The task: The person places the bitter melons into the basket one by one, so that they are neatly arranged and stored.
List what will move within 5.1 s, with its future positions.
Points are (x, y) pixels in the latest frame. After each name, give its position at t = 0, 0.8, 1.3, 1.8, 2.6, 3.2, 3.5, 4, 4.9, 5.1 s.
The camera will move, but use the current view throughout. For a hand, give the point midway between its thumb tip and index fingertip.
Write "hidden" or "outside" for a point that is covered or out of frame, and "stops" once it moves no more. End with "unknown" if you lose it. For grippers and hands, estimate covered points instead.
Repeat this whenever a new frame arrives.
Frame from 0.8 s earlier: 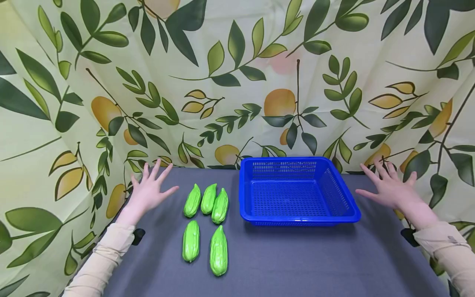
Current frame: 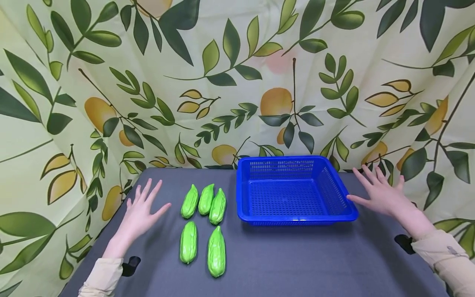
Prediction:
green bitter melon: (189, 243) (189, 243) (189, 243) (189, 243) (189, 240) (190, 240) (188, 238) (189, 226) (198, 198) (201, 195)
left hand: (166, 194) (169, 215) (176, 225) (179, 236) (188, 240) (191, 241) (189, 238) (188, 227) (197, 200) (202, 196)
right hand: (354, 182) (351, 198) (346, 205) stops

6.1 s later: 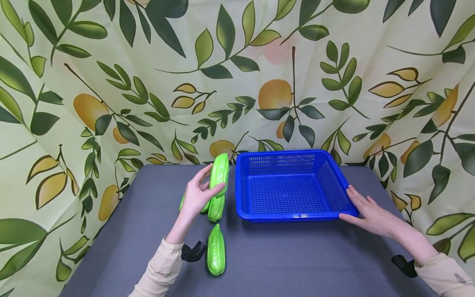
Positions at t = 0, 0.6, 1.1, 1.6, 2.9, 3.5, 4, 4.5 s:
green bitter melon: (219, 175) (227, 170) (235, 167) (239, 163) (259, 148) (267, 154) (266, 161) (263, 168)
left hand: (220, 175) (229, 169) (238, 165) (241, 159) (263, 145) (271, 149) (272, 158) (269, 166)

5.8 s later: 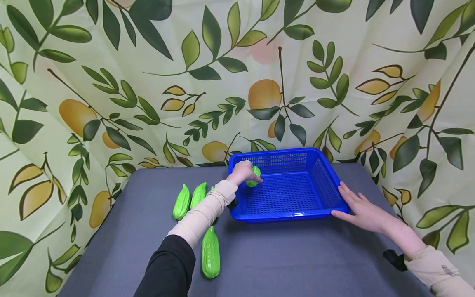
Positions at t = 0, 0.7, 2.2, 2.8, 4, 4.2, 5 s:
green bitter melon: (252, 177) (261, 175) (251, 187) stops
left hand: (260, 179) (267, 175) (258, 180) (268, 164) (255, 168) (250, 168) (235, 178)

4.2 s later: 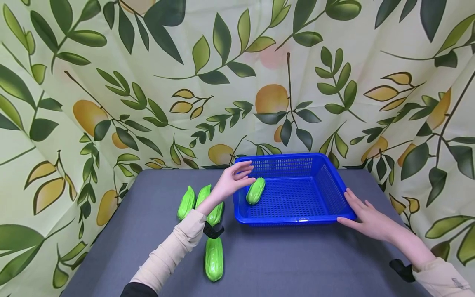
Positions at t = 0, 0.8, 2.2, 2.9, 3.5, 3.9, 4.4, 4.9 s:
left hand: (255, 171) (241, 181) (221, 206) (209, 225) (211, 238) (212, 245) (216, 248) (224, 249)

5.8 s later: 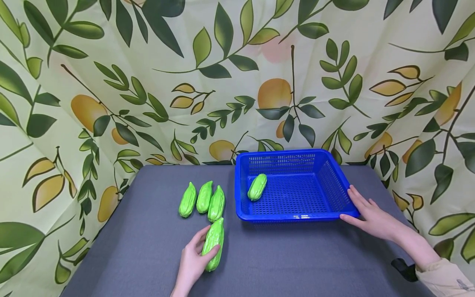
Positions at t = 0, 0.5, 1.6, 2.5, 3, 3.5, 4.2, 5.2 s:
green bitter melon with pointed tip: (213, 245) (209, 236) (223, 201) (240, 187) (257, 179) (264, 169) (268, 161) (268, 156)
left hand: (217, 238) (212, 229) (224, 195) (243, 180) (262, 172) (270, 162) (274, 154) (273, 149)

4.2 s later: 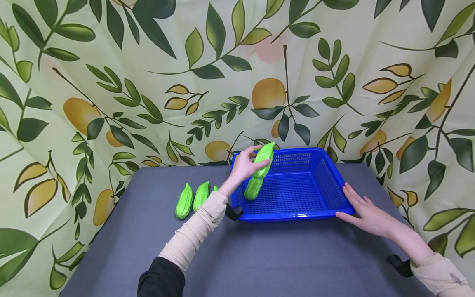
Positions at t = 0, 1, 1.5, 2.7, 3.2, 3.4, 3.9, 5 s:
green bitter melon with pointed tip: (263, 161) (263, 156) (272, 165) (272, 179) (270, 182) (270, 182) (268, 182) (268, 186)
left hand: (269, 154) (268, 149) (278, 158) (280, 175) (279, 178) (278, 179) (277, 180) (278, 175)

